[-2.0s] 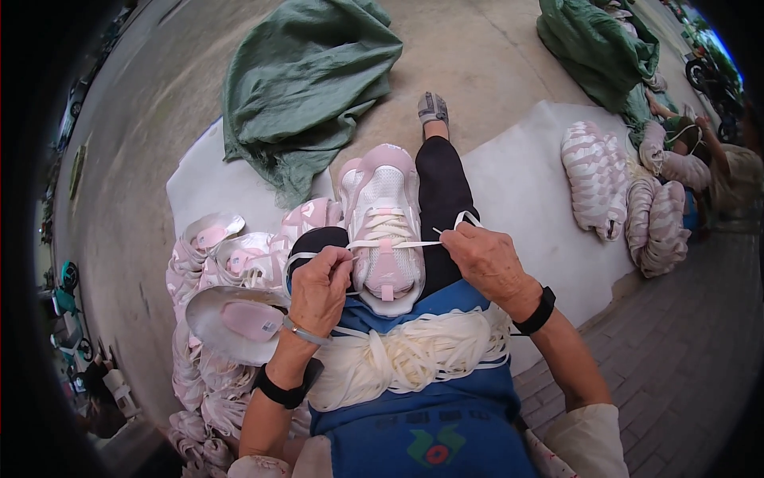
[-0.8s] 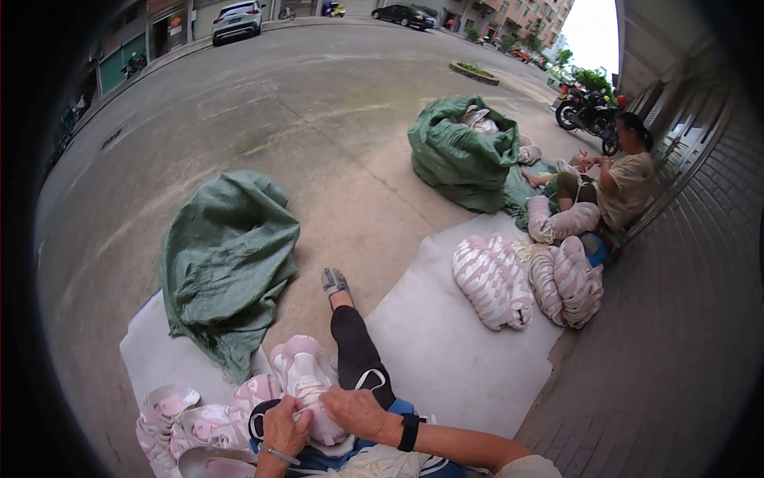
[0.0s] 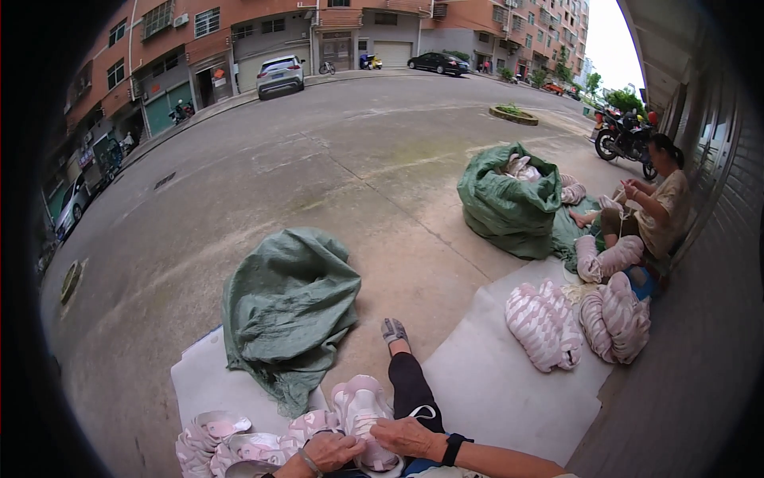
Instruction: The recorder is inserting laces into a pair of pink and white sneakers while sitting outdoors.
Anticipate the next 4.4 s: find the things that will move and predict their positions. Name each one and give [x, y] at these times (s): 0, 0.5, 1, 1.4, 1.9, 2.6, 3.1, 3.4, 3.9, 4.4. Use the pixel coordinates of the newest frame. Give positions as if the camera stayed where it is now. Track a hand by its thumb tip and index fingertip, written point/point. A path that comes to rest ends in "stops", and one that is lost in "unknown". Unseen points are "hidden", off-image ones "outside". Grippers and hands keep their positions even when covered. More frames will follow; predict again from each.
left hand: [351, 452]/[360, 446] [347, 461]/[346, 451] [349, 459]/[351, 462] [350, 451]/[352, 452] [346, 448]/[348, 445] [350, 444]/[346, 443] [357, 458]/[347, 443] [353, 455]/[348, 440] [359, 453]/[360, 444] [372, 449]/[369, 442]
right hand: [378, 441]/[378, 436] [407, 445]/[412, 442] [424, 444]/[421, 440] [404, 438]/[403, 433] [416, 432]/[414, 427] [403, 436]/[404, 435] [395, 441]/[399, 435] [398, 449]/[400, 440] [396, 452]/[392, 442] [382, 455]/[379, 451]

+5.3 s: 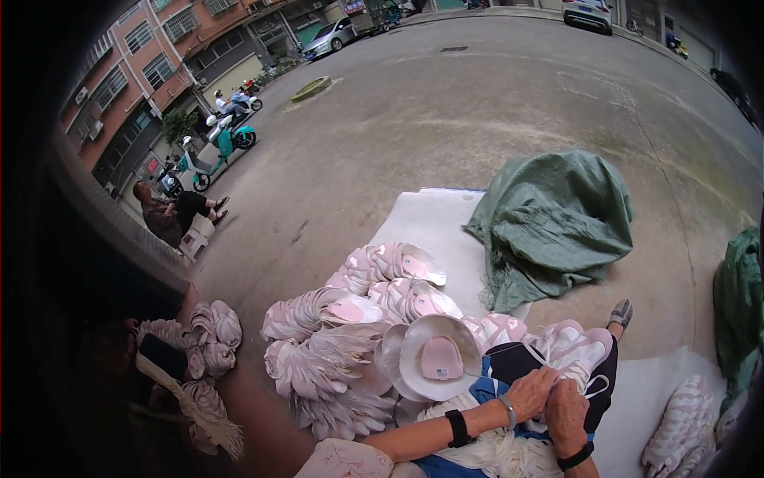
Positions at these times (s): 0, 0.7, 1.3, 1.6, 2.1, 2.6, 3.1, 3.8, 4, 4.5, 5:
pink and white sneaker upper: [577, 364] [578, 367] [579, 371] [578, 369] [573, 376] [571, 372] [577, 381] stops
white shoelace: [574, 373] [573, 377] [573, 383] [572, 383] [558, 387] [565, 380] [572, 389] [570, 385] [571, 381] [564, 386] [567, 388]
left hand: [550, 388]/[555, 376] [552, 385]/[555, 371] [568, 407]/[571, 416] [558, 395]/[560, 399] [528, 371]/[516, 383] [520, 360]/[504, 378] [512, 360]/[500, 377] [550, 381]/[544, 386] [544, 362]/[543, 373] [529, 402]/[535, 394] [531, 399]/[531, 395]
right hand: [556, 393]/[559, 391] [569, 419]/[567, 423] [552, 418]/[548, 429] [563, 421]/[562, 423] [562, 400]/[558, 411] [573, 420]/[570, 431] [569, 430]/[579, 440] [572, 409]/[579, 399] [570, 402]/[573, 400] [579, 405]/[580, 403] [579, 432]/[579, 429]

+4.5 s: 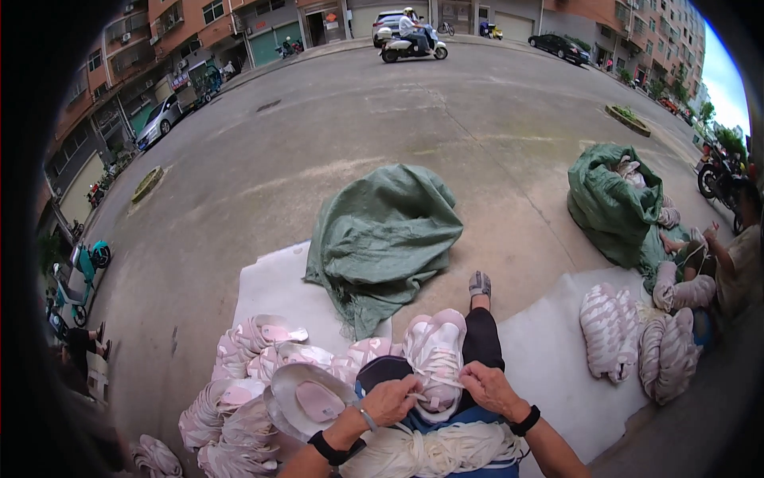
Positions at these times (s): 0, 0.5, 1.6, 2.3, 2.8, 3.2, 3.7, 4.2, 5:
pink and white sneaker upper: [441, 363] [443, 365] [442, 360] [441, 360] [442, 360] [442, 360] [443, 357] [449, 359] [447, 346]
white shoelace: [439, 372] [442, 372] [440, 368] [440, 369] [442, 368] [441, 368] [441, 364] [446, 365] [450, 355]
left hand: [417, 400]/[418, 391] [414, 397]/[413, 394] [411, 377]/[409, 375] [410, 381]/[407, 380] [414, 378]/[415, 379] [411, 378]/[411, 378] [417, 384]/[416, 370] [428, 389]/[427, 373] [453, 386]/[450, 373]
right hand: [464, 379]/[466, 377] [482, 400]/[480, 397] [471, 385]/[469, 380] [475, 386]/[474, 383] [470, 387]/[470, 383] [469, 390]/[469, 388] [467, 386]/[469, 384] [474, 384]/[475, 382] [473, 378]/[472, 373]

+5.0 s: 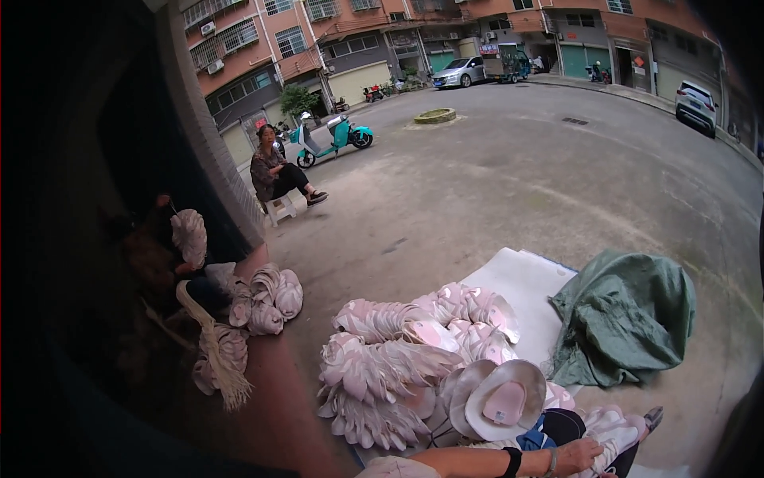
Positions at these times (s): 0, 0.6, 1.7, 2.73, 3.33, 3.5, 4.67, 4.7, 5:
left hand: [578, 474]/[590, 463] outside/[585, 477] [586, 464]/[585, 463] [598, 472]/[590, 470] [571, 472]/[584, 453] [569, 471]/[578, 456] [577, 448]/[582, 440] [576, 446]/[580, 438] [575, 433]/[571, 433]
right hand: outside/[600, 476] outside/[598, 477] outside/[605, 471] [585, 471]/[582, 472] [597, 470]/[591, 472] [590, 472]/[587, 473] outside/[597, 469] stops

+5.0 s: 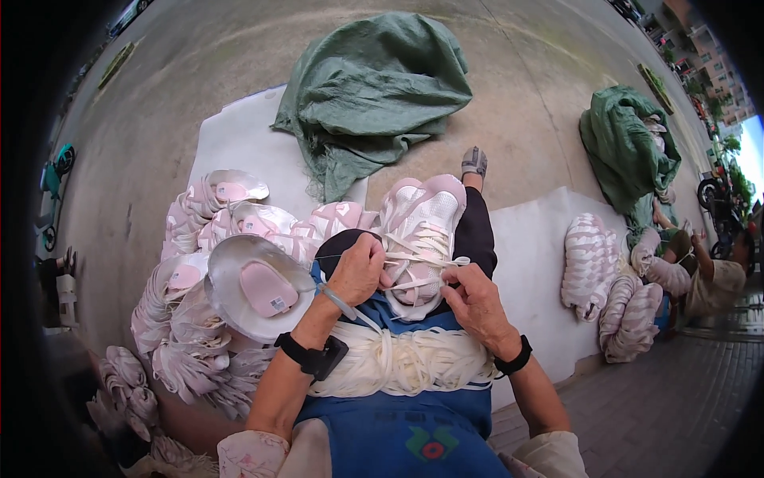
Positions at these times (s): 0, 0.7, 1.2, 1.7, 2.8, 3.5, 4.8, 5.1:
pink and white sneaker upper: [425, 244] [426, 245] [425, 245] [426, 245] [434, 218] [447, 231] [419, 240] [435, 233]
white shoelace: [423, 253] [424, 256] [423, 257] [423, 257] [422, 242] [441, 256] [414, 255] [427, 254]
left hand: [382, 250]/[378, 253] [397, 266]/[384, 267] [383, 259]/[377, 265] [387, 262]/[383, 262] [398, 263]/[402, 246] [407, 264]/[411, 252] [370, 275]/[366, 272] [406, 283]/[400, 276]
right hand: [446, 289]/[448, 277] [451, 273]/[458, 264] [458, 276]/[462, 274] [471, 274]/[473, 272] [438, 285]/[434, 274] [431, 301]/[426, 293] [463, 270]/[463, 265] [469, 257]/[469, 243]

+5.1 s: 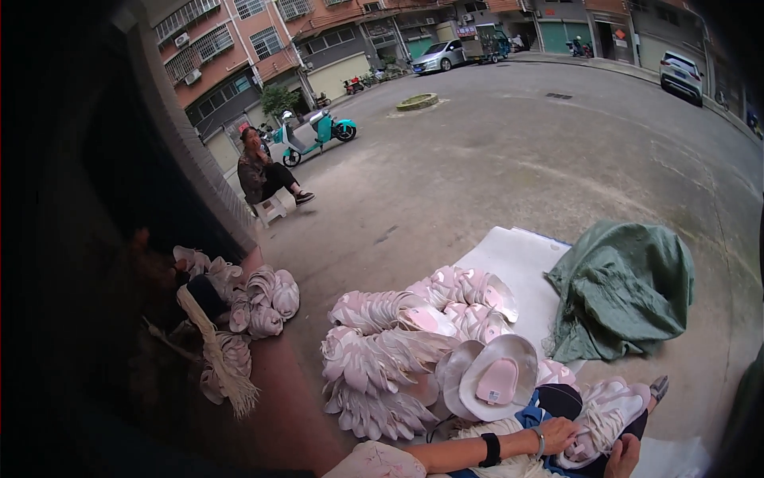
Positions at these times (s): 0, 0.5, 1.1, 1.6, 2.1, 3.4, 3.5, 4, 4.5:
pink and white sneaker upper: [605, 421] [611, 407] [610, 423] [596, 419] [574, 392] [599, 414] stops
white shoelace: [598, 427] [601, 416] [590, 421] [579, 406] hidden hidden hidden hidden hidden
left hand: [571, 438]/[570, 433] [575, 447]/[581, 436] [560, 453]/[558, 439] [551, 454]/[555, 416] [545, 449]/[533, 384] [447, 382]/[445, 379] [455, 381]/[446, 374] [522, 409]/[522, 405] [584, 413]/[592, 389]
right hand: [620, 442]/[625, 434] [623, 420]/[621, 421] [617, 436]/[613, 429] [606, 416]/[603, 405] [564, 390]/[562, 383] [542, 448]/[547, 440] [539, 454]/[542, 449] [568, 460]/[567, 454] [594, 435]/[615, 429]

